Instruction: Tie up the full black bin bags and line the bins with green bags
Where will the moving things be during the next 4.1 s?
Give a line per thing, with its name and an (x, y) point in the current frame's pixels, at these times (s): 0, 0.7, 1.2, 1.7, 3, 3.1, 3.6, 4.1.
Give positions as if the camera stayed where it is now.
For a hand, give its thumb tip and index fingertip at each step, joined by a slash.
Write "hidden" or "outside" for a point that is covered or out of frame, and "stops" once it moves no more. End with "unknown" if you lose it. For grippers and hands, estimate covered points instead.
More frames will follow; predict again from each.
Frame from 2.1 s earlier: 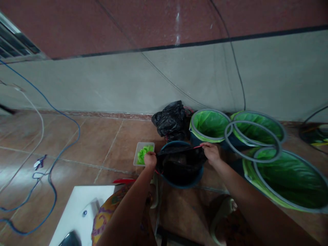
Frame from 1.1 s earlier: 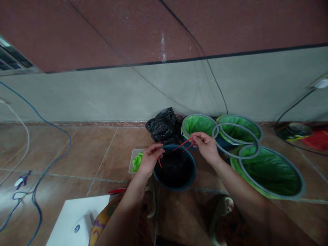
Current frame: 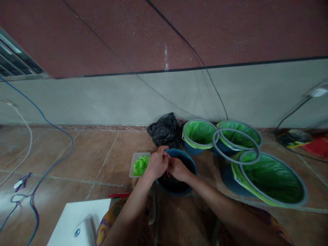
black bin bag with red drawstring: (174, 182) (176, 174) (176, 175) (176, 177) (175, 177) (175, 177) (174, 178) (177, 179)
left hand: (165, 157)/(170, 148) (165, 158)/(168, 163) (166, 158)/(168, 163) (167, 158)/(170, 162) (172, 161)/(175, 162) (172, 163)/(175, 162) (171, 164)/(174, 162) unknown

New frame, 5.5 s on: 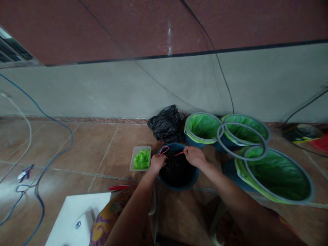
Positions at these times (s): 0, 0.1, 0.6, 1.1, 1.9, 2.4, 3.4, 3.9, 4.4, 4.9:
left hand: (167, 156)/(167, 160) (167, 153)/(167, 158) (170, 156)/(167, 155) (173, 163)/(172, 156) (171, 166)/(171, 155) (169, 165)/(170, 156) (174, 157)/(177, 159) (175, 157)/(177, 161) (171, 151)/(173, 155) (172, 157)/(172, 155)
right hand: (186, 153)/(184, 154) (185, 152)/(183, 154) (180, 152)/(179, 154) (179, 153)/(177, 154) (179, 165)/(176, 162) (180, 166)/(179, 165) (179, 146)/(174, 139) (176, 159)/(170, 155) (181, 150)/(181, 154) (180, 163)/(181, 167)

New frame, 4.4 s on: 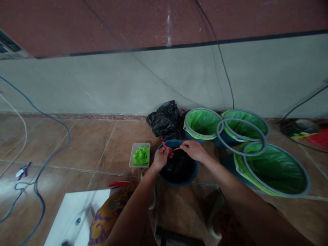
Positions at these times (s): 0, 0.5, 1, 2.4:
left hand: (170, 147)/(172, 151) (171, 153)/(171, 151) (172, 155)/(175, 152) (167, 153)/(169, 159)
right hand: (180, 146)/(180, 150) (179, 159)/(181, 163) (178, 151)/(174, 150) (179, 154)/(176, 157)

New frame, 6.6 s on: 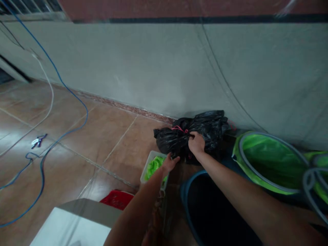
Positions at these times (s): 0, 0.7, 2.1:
black bin bag with red drawstring: hidden (169, 140) (163, 188)
left hand: (180, 157)/(174, 152) (156, 169)/(153, 162) outside/(146, 233)

